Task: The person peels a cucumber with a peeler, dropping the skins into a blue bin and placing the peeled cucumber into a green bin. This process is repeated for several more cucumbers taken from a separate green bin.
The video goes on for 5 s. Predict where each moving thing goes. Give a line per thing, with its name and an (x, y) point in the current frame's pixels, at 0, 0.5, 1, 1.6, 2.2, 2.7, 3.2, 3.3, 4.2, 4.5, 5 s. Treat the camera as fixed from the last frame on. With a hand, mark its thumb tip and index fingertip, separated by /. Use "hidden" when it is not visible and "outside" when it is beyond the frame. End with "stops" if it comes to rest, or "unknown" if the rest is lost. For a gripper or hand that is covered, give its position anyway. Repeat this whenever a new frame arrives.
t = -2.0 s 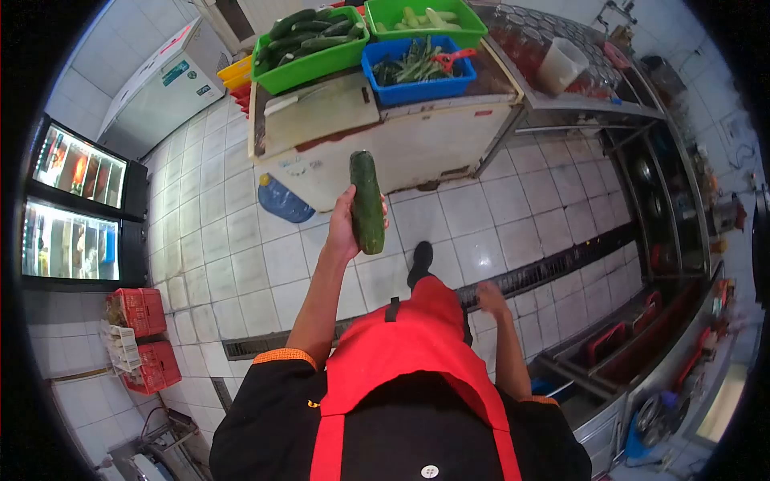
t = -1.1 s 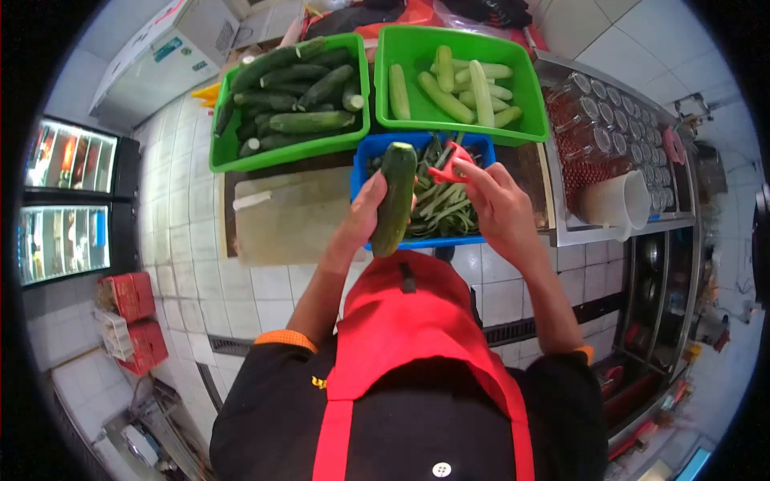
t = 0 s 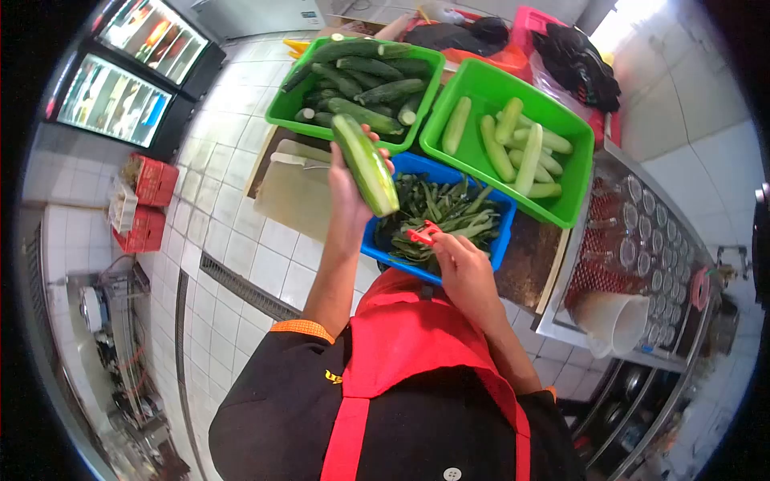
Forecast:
straight thick cucumber: (365, 165) (313, 215) (302, 367) (325, 434) (359, 470) (350, 474) (347, 469) (345, 467) outside (289, 457) (374, 292)
red vegetable peeler: (426, 236) (336, 255) (385, 330) (385, 321) (386, 331) (392, 319) (396, 324) (401, 304) (387, 326) (376, 373) (375, 340)
left hand: (330, 139)/(364, 123) (276, 197)/(306, 191) (278, 376)/(282, 366) (312, 444)/(309, 438) (355, 477)/(349, 474) (344, 480)/(337, 474) (343, 477)/(338, 473) (342, 476)/(335, 471) outside (261, 461)/(269, 440) (333, 280)/(376, 255)
right hand: (439, 247)/(438, 237) (419, 219)/(414, 209) (424, 266)/(416, 251) (411, 272)/(405, 243) (408, 264)/(399, 240) (412, 256)/(403, 233) (413, 261)/(404, 237) (416, 250)/(405, 226) (402, 259)/(392, 237) (421, 275)/(418, 251) (411, 291)/(398, 270)

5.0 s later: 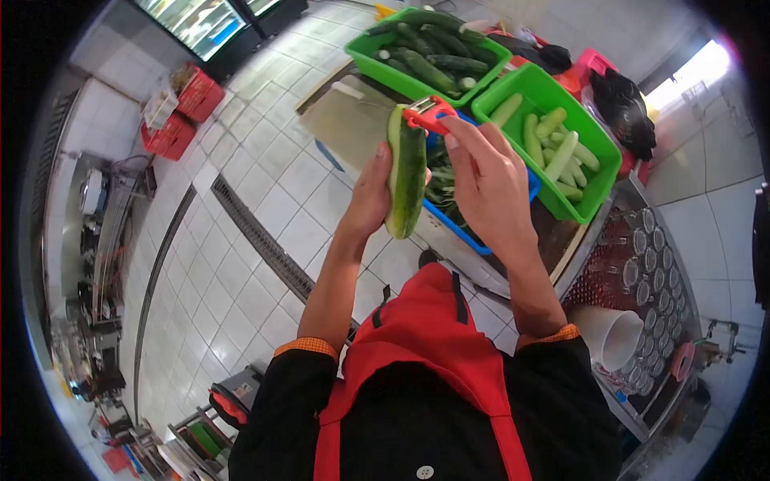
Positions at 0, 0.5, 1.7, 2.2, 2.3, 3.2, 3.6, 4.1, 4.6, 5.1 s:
straight thick cucumber: (405, 171) (409, 131) (441, 135) (420, 128) (429, 126) (434, 129) (448, 139) (410, 129) (443, 140) (448, 135)
red vegetable peeler: (430, 117) (451, 168) (477, 116) (452, 197) (468, 180) (461, 133) (487, 119) (451, 183) (467, 122) (486, 144)
left hand: (376, 139)/(419, 142) (382, 104)/(410, 104) (426, 109)/(446, 113) (394, 105)/(419, 110) (403, 99)/(430, 107) (414, 97)/(441, 105) (431, 107)/(455, 115) (386, 102)/(410, 105) (430, 111)/(441, 113) (435, 98)/(457, 115)
right hand: (455, 139)/(450, 118) (466, 187)/(463, 176) (491, 133)/(487, 125) (464, 208)/(461, 202) (481, 193)/(477, 185) (476, 145)/(473, 140) (501, 138)/(497, 131) (467, 189)/(464, 183) (478, 135)/(479, 134) (503, 158)/(499, 147)

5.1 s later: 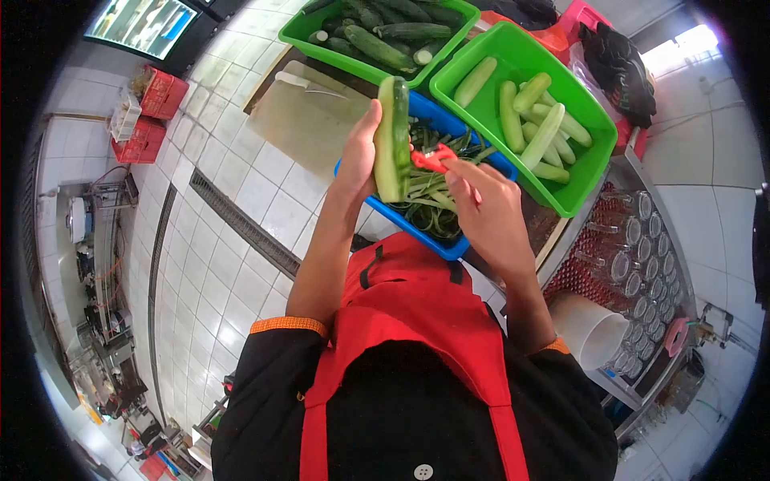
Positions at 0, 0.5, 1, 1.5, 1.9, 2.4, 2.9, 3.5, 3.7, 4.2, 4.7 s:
straight thick cucumber: (392, 139) (392, 153) (383, 139) (379, 149) (353, 131) (358, 134) (394, 148) (361, 129) (364, 132) (363, 132) (371, 163)
red vegetable peeler: (433, 159) (417, 110) (431, 148) (401, 99) (398, 209) (394, 202) (423, 102) (398, 182) (404, 193) (391, 162) (424, 121)
left hand: (369, 98)/(404, 110) (371, 110)/(400, 120) (355, 104)/(394, 107) (359, 114)/(374, 104) (321, 108)/(349, 100) (320, 107)/(344, 102) (369, 105)/(408, 120) (328, 100)/(364, 102) (331, 101)/(366, 105) (329, 102)/(354, 96) (353, 121)/(388, 134)
right hand: (455, 177)/(451, 161) (436, 126)/(434, 112) (453, 172)/(446, 156) (424, 120)/(421, 111) (416, 225)/(407, 216) (417, 213)/(409, 204) (445, 122)/(440, 107) (416, 197)/(408, 186) (426, 207)/(415, 194) (407, 183)/(400, 172) (455, 138)/(446, 130)

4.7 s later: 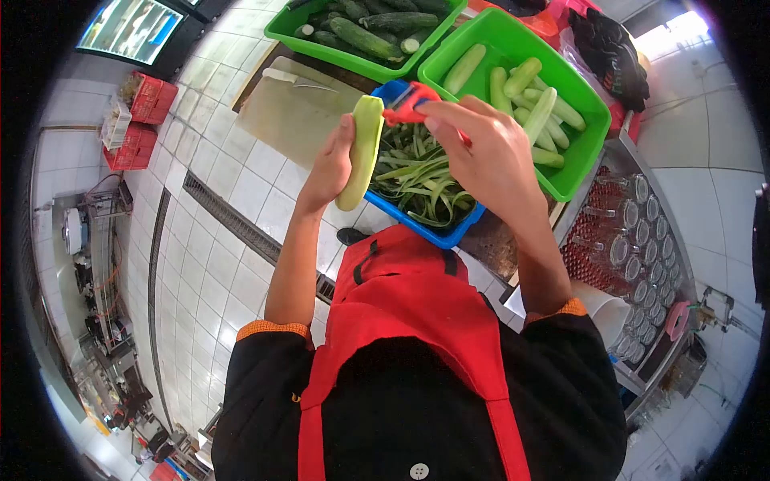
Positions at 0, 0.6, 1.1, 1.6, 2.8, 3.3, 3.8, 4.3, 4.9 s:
straight thick cucumber: (361, 153) (368, 147) (351, 124) (495, 119) (517, 99) stops
red vegetable peeler: (411, 106) (396, 113) (436, 173) (535, 130) (413, 68) (418, 74) (418, 132) (462, 74) (417, 123)
curved slender cucumber: (414, 41) (414, 41) (414, 41) (414, 41) (398, 57) (404, 105) (413, 88) (406, 107) (425, 62)
left hand: (340, 111)/(377, 123) (358, 106)/(384, 113) (319, 93)/(354, 91) (437, 77)/(457, 81) (398, 5)/(423, 30) (423, 46)/(447, 70) (424, 32)/(445, 61) (450, 51)/(465, 83) (428, 3)/(456, 31)
right hand: (443, 121)/(434, 114) (415, 134)/(409, 120) (456, 184)/(452, 183) (521, 134)/(525, 130) (389, 77)/(414, 71) (410, 97)/(423, 85) (425, 151)/(432, 145) (454, 101)/(464, 89) (424, 147)/(427, 143)

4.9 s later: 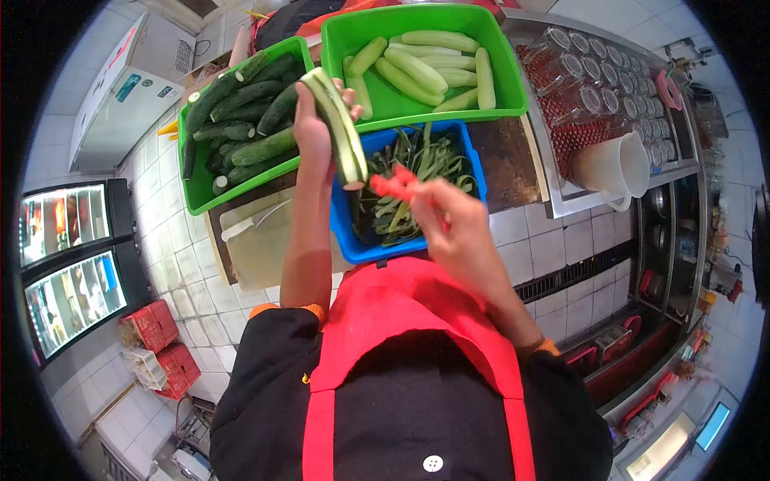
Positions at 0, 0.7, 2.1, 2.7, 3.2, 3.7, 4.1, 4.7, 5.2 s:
red vegetable peeler: (393, 185) (389, 232) (385, 228) (382, 142) (390, 206) (403, 173) (394, 123) (383, 188) (411, 192)
curved slender cucumber: (340, 126) (322, 119) (336, 138) (379, 197) (324, 136) (370, 142) (379, 167) (336, 153) (333, 139)
left hand: (291, 81)/(335, 80) (258, 96)/(297, 77) (275, 119)/(312, 103) (355, 136)/(374, 130) (266, 127)/(294, 105) (330, 118)/(381, 112) (345, 137)/(389, 138) (293, 130)/(330, 125) (304, 109)/(320, 104)
right hand: (417, 197)/(415, 192) (411, 233)/(411, 227) (410, 229)/(405, 224) (403, 157)/(402, 147) (409, 218)/(409, 212) (402, 200)/(414, 176) (422, 141)/(421, 124) (399, 210)/(396, 194) (424, 206)/(423, 194)

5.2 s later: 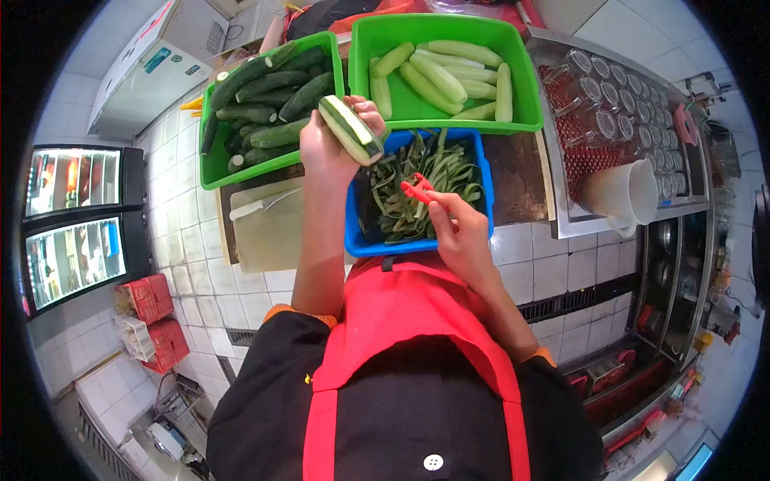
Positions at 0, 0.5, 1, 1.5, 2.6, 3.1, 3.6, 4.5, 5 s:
red vegetable peeler: (419, 190) (406, 106) (385, 137) (407, 187) (400, 135) (419, 209) (406, 113) (395, 131) (425, 203)
curved slender cucumber: (350, 130) (385, 157) (365, 154) (356, 137) (382, 159) (343, 142) (382, 160) (379, 159) (354, 151)
left hand: (327, 98)/(342, 95) (368, 125)/(396, 117) (354, 126)/(381, 123) (320, 106)/(354, 97) (355, 125)/(381, 112) (318, 116)/(357, 105) (366, 135)/(379, 108) (355, 124)/(379, 116) (328, 118)/(362, 118)
right hand: (430, 204)/(431, 193) (428, 127)/(427, 114) (400, 152)/(403, 143) (421, 204)/(422, 193) (414, 156)/(418, 148) (433, 224)/(433, 216) (423, 133)/(427, 123) (410, 149)/(412, 142) (437, 216)/(438, 207)

